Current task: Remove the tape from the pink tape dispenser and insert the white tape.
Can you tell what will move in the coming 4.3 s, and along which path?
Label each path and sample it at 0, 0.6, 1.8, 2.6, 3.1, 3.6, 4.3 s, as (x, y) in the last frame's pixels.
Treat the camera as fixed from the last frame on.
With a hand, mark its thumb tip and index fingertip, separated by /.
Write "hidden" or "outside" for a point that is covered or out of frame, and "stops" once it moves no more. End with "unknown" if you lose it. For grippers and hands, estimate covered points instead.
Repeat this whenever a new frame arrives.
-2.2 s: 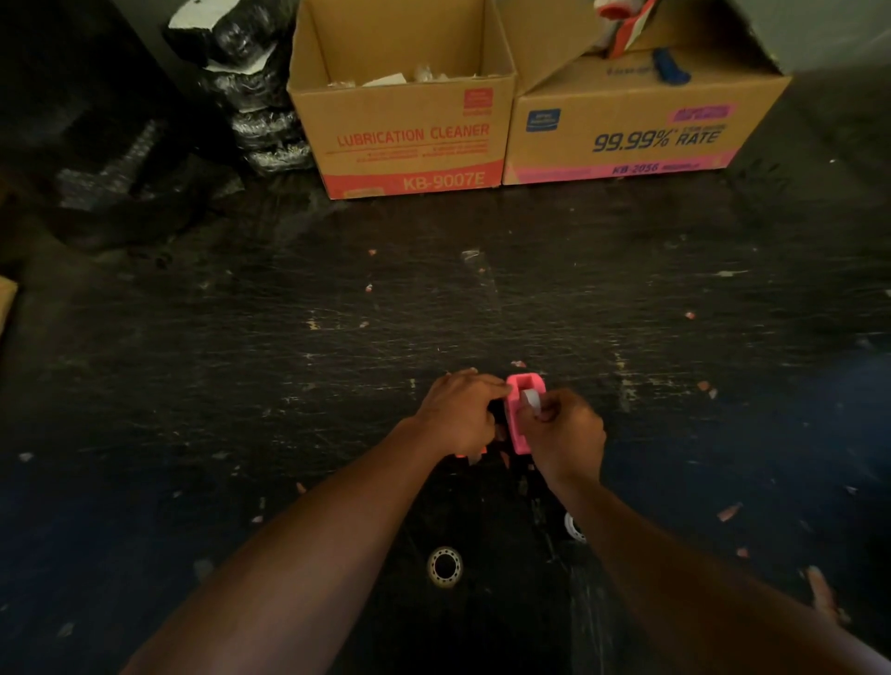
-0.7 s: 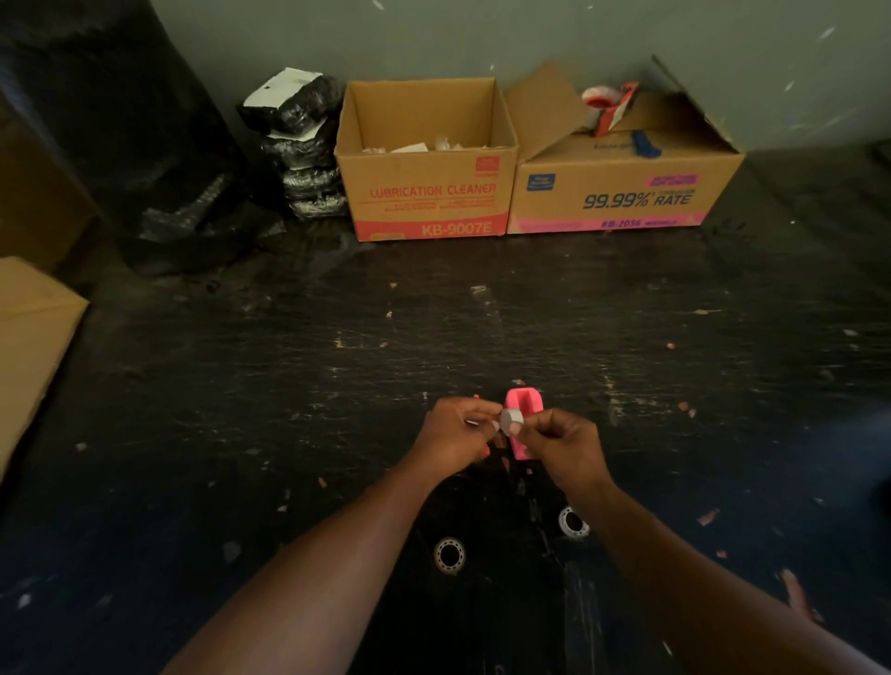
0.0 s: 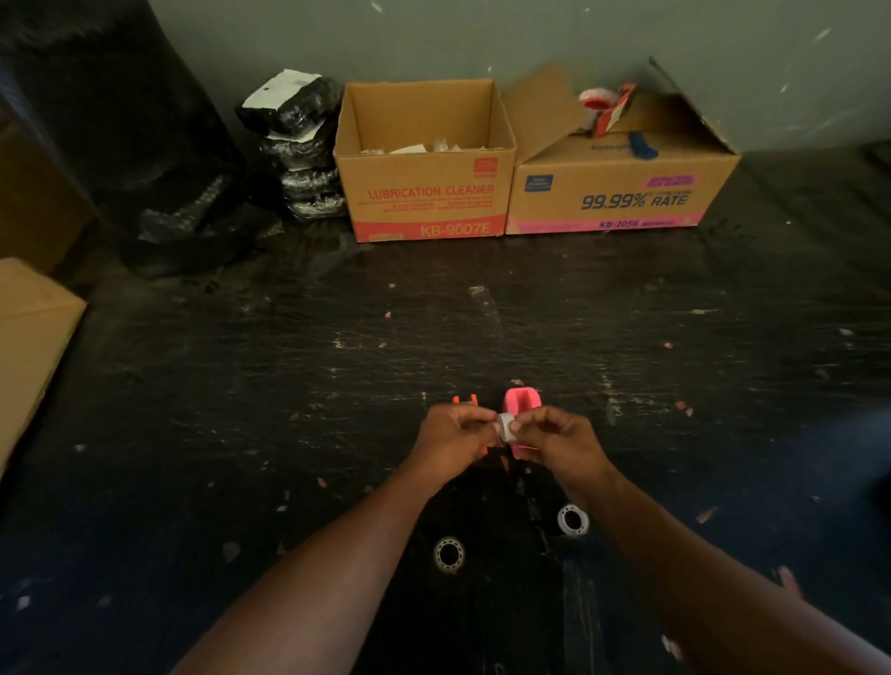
thin white tape roll: (505, 427) (585, 479) hidden (620, 549) stops
whitish translucent tape roll: (574, 520) (574, 520) (572, 520) (545, 483) (534, 473) (522, 460) (515, 456)
small clear plastic spindle: (498, 427) (513, 473) (510, 495) (505, 462) stops
left hand: (498, 429)/(501, 415) (509, 472)/(513, 463) (504, 495)/(508, 483) (499, 462)/(503, 453) (504, 456)/(509, 445) (508, 463)/(516, 452) (507, 458)/(510, 444)
right hand: (511, 430)/(510, 424) (580, 476)/(578, 459) (567, 542)/(558, 486) (539, 502)/(532, 465) (527, 493)/(529, 448) (519, 488)/(520, 453) (515, 475)/(511, 446)

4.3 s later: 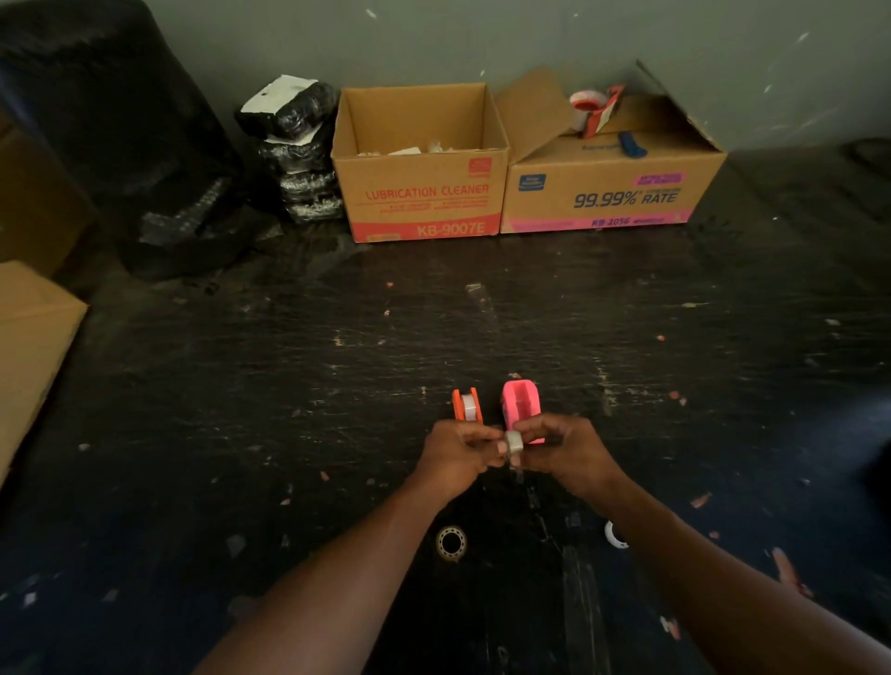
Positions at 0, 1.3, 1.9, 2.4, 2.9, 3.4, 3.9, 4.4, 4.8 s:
whitish translucent tape roll: (514, 444) (512, 439) (509, 441) (510, 442) (513, 442) (528, 425) (533, 401) stops
left hand: (506, 446)/(509, 432) (508, 444)/(511, 436) (503, 447)/(502, 433) (505, 449)/(501, 434) (508, 449)/(505, 436) (522, 435)/(520, 422) (481, 403)/(487, 393) (508, 407)/(513, 389) (514, 413)/(515, 381)
right hand: (514, 462)/(510, 435) (511, 461)/(506, 432) (509, 465)/(504, 435) (509, 463)/(504, 429) (513, 462)/(505, 431) (526, 450)/(518, 417) (531, 424)/(523, 394) stops

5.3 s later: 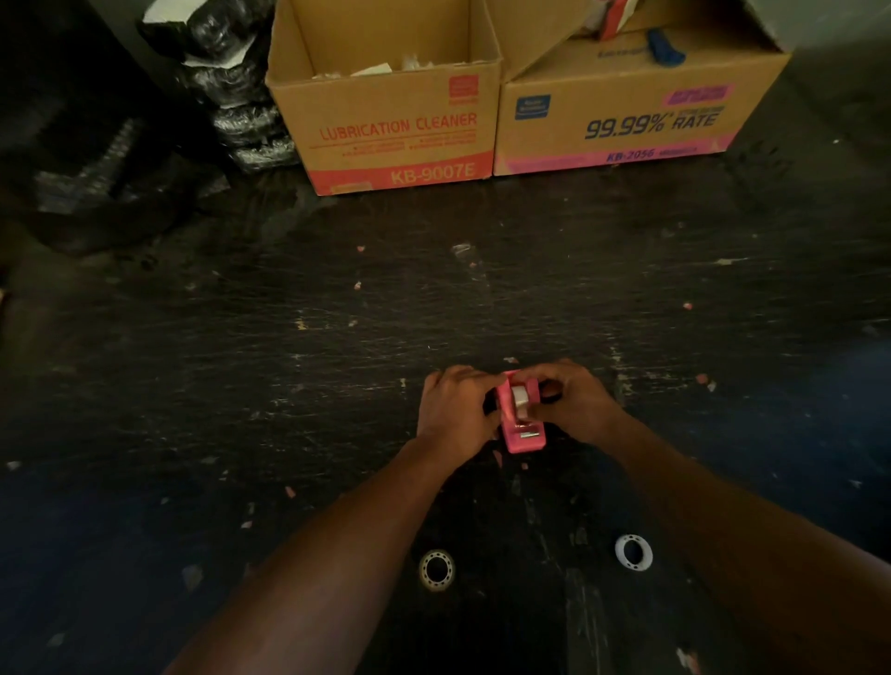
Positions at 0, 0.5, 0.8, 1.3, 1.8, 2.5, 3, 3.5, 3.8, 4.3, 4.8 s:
left hand: (507, 407)/(510, 380) (506, 409)/(513, 374) (496, 413)/(516, 373) (500, 413)/(515, 374) (501, 416)/(515, 377) (507, 426)/(525, 387) (507, 427)/(526, 383) (508, 425)/(526, 379) (505, 425)/(529, 375) (502, 425)/(521, 364) (455, 476)/(454, 367)
right hand: (524, 419)/(514, 382) (522, 416)/(515, 384) (530, 410)/(529, 392) (539, 415)/(531, 417) (517, 418)/(518, 420) (522, 429)/(520, 440) (529, 447)/(532, 460) (533, 451)/(536, 461) (531, 448)/(533, 461) (532, 451)/(534, 459) (553, 485)/(556, 401)

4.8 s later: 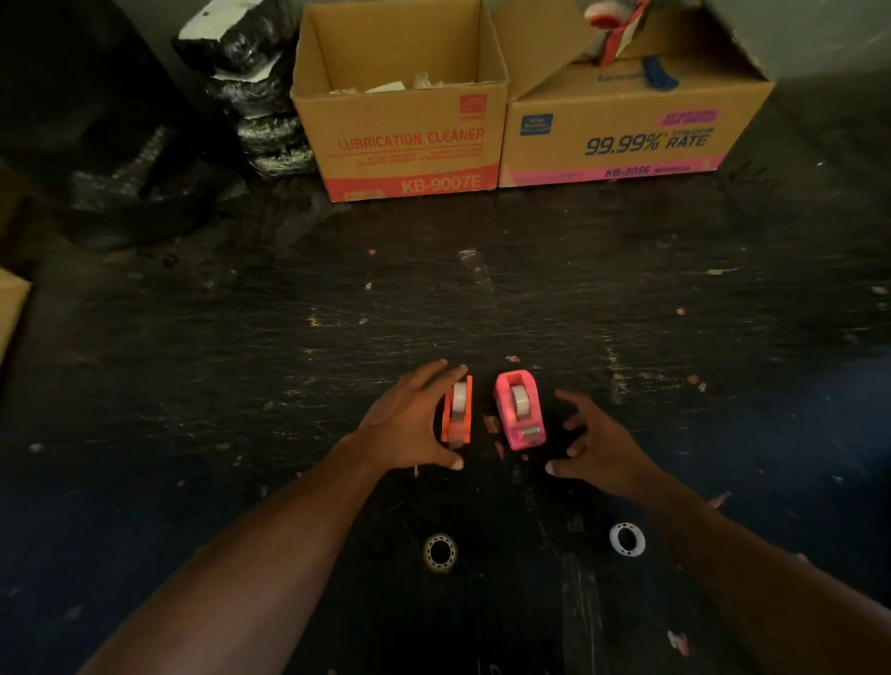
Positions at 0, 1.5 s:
right hand: (551, 475)/(555, 397) (524, 446)/(540, 366)

